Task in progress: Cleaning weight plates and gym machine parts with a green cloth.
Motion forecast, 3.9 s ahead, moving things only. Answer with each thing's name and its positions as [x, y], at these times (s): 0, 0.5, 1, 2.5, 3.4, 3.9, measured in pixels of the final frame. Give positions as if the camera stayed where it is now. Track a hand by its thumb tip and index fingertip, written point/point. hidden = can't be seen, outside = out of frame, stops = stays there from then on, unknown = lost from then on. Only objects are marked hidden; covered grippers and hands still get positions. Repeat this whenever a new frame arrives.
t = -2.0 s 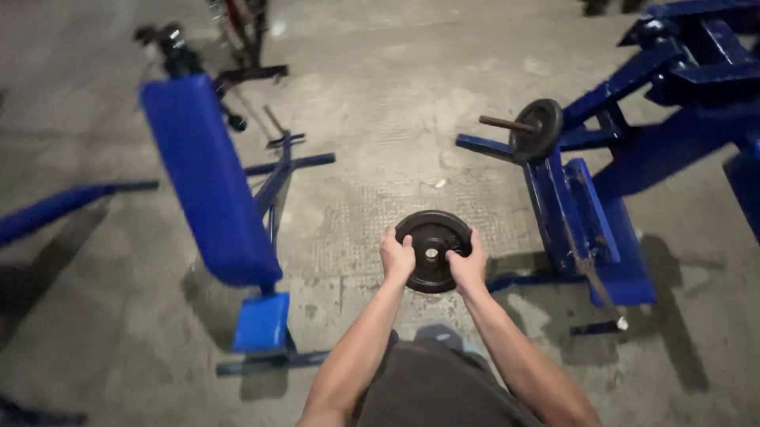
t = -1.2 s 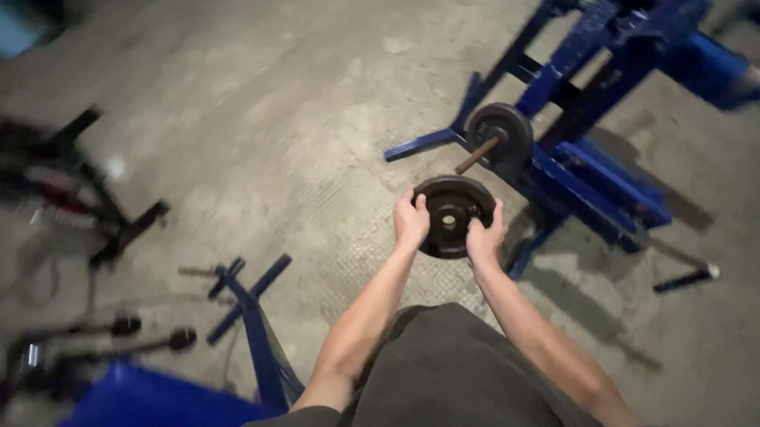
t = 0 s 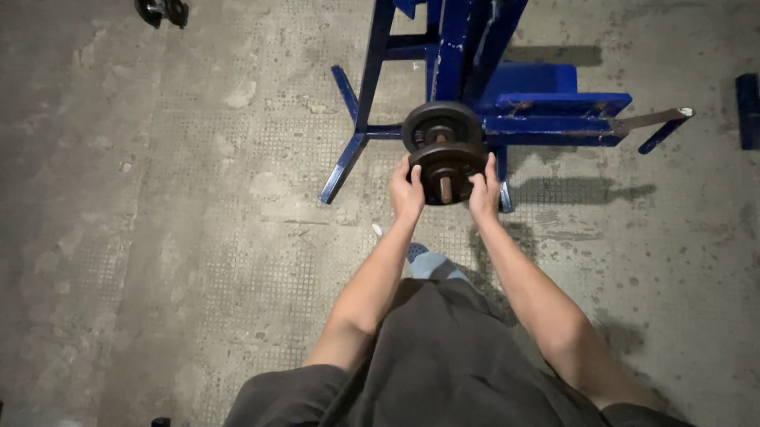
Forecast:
black weight plate: [446, 174] [444, 156] [448, 136] [448, 136] hidden hidden
left hand: [416, 166]/[410, 154] [415, 153]/[398, 138] [416, 148]/[399, 137] [749, 234]/outside outside outside
right hand: [474, 176]/[491, 151] [467, 148]/[491, 136] [471, 149]/[487, 143] [743, 241]/outside outside outside

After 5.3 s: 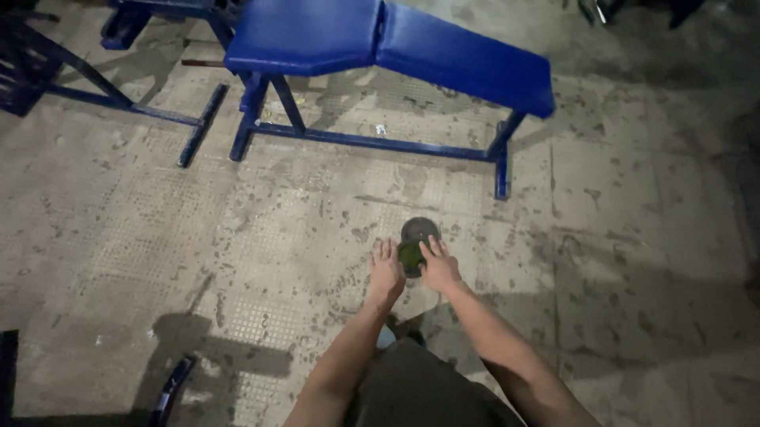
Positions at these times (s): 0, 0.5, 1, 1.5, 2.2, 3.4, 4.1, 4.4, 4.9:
black weight plate: [411, 262] [411, 262] [411, 262] [411, 262] [411, 262] [418, 249] stops
left hand: [400, 265]/[393, 241] [416, 213]/[404, 194] [455, 212]/[436, 202] [445, 247]/[424, 232] [427, 261]/[413, 252] [420, 249]/[412, 243] [420, 251]/[411, 245] [422, 250]/[408, 249] [423, 250]/[418, 242]
right hand: [422, 266]/[422, 242] [438, 218]/[424, 199] [461, 204]/[444, 188] [459, 231]/[447, 213] [432, 250]/[422, 242] [434, 251]/[428, 240] [430, 244]/[425, 233] [431, 245]/[421, 235] [433, 251]/[430, 241]

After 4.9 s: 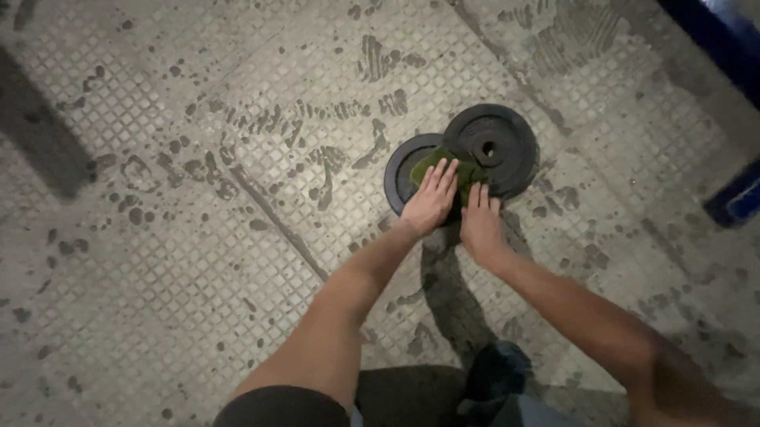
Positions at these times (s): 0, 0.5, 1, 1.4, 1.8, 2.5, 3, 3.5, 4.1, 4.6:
green cloth: [451, 173] [434, 144] [434, 140] [430, 151] [441, 153] [419, 189] [413, 188] [451, 195] [434, 203] [456, 191]
left hand: [446, 194]/[451, 169] [420, 159]/[418, 134] [420, 156]/[419, 133] [420, 167]/[415, 143] [437, 168]/[439, 144] [418, 209]/[407, 189] [391, 201]/[396, 180] [428, 216]/[434, 201] [418, 223]/[420, 213] [435, 207]/[435, 184]
right hand: [464, 210]/[477, 186] [452, 150]/[448, 129] [454, 152]/[446, 129] [446, 160]/[438, 142] [463, 166]/[459, 147] [439, 198]/[421, 182] [425, 209]/[420, 187] [477, 204]/[463, 187] [456, 225]/[444, 202] [465, 210]/[465, 195]

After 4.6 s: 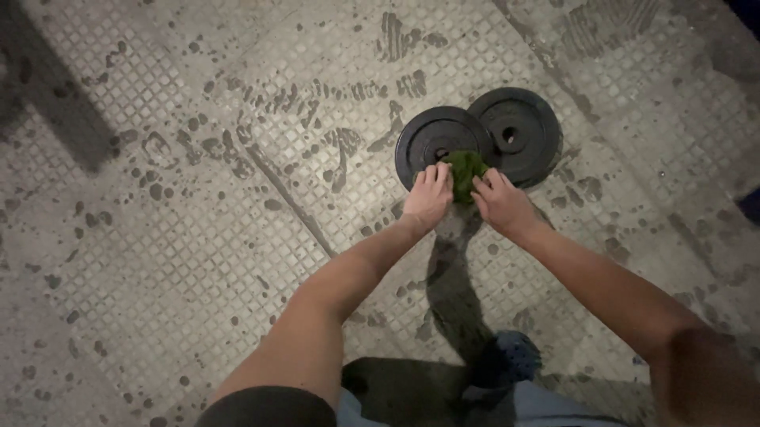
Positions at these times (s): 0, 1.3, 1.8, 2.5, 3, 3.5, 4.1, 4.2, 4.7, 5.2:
black weight plate: [444, 154] [443, 153] [443, 152] [440, 149] [445, 154] [448, 154] [448, 170] [450, 172] [433, 208] [407, 185]
green cloth: [464, 173] [470, 130] [444, 179] [530, 108] [526, 131] stops
left hand: [443, 191]/[445, 167] [453, 158]/[447, 151] [423, 187]/[428, 165] [509, 123]/[522, 99] [483, 128]/[482, 103] [451, 115]/[437, 104] [474, 135]/[451, 118] [473, 141]/[456, 124] [449, 193]/[446, 167] [438, 211]/[438, 192]
right hand: [474, 195]/[475, 180] [484, 145]/[489, 125] [454, 200]/[460, 191] [540, 150]/[536, 122] [484, 171]/[500, 141] [478, 163]/[504, 151] [479, 164]/[498, 140] [480, 172]/[497, 146] [412, 235]/[415, 230] [441, 205]/[443, 171]

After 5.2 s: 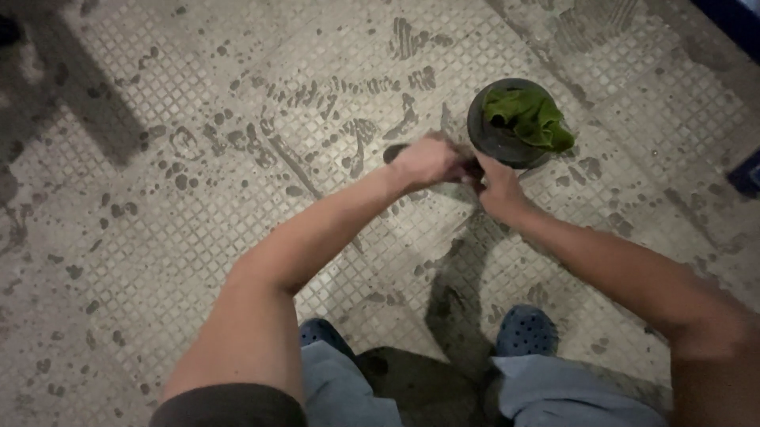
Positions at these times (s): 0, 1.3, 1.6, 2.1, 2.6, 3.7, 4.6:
black weight plate: [435, 160] [491, 178] [489, 180] [482, 183] stops
green cloth: [526, 117] [526, 117] [526, 117] [537, 106] [524, 119] [487, 146] [494, 160]
left hand: [467, 179]/[465, 164] [487, 142]/[485, 140] [476, 178]/[486, 137] [534, 121]/[543, 97] [517, 122]/[517, 121] [480, 162]/[483, 137] [484, 176]/[495, 157]
right hand: [467, 176]/[468, 144] [520, 165]/[529, 145] [523, 164]/[525, 164] [552, 144]/[552, 117] [549, 138]/[544, 123] [518, 165]/[506, 138] [518, 186]/[517, 160]

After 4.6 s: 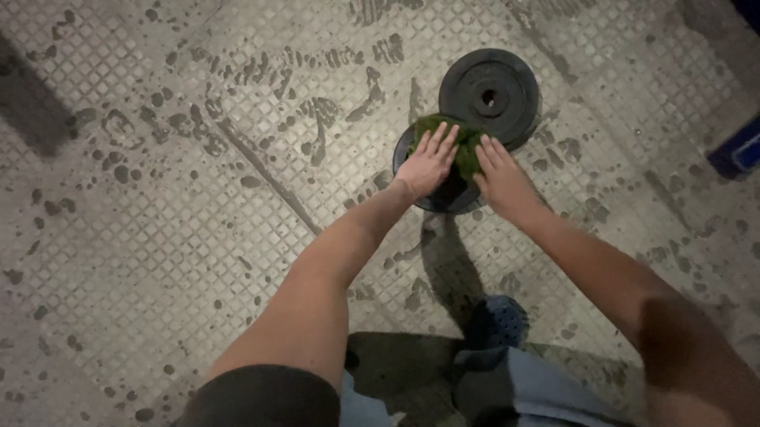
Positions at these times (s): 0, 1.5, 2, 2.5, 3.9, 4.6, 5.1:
green cloth: [455, 145] [418, 168] [434, 154] [426, 180] [476, 175] [473, 166] [434, 199]
left hand: [443, 164]/[454, 141] [403, 200]/[410, 176] [416, 179]/[420, 156] [409, 207]/[414, 185] [477, 210]/[472, 210] [478, 196]/[477, 184] [416, 216]/[422, 201]
right hand: [478, 177]/[477, 147] [440, 192]/[421, 172] [452, 181]/[434, 149] [453, 202]/[426, 178] [515, 191]/[478, 173] [500, 180]/[477, 165] [463, 227]/[444, 199]

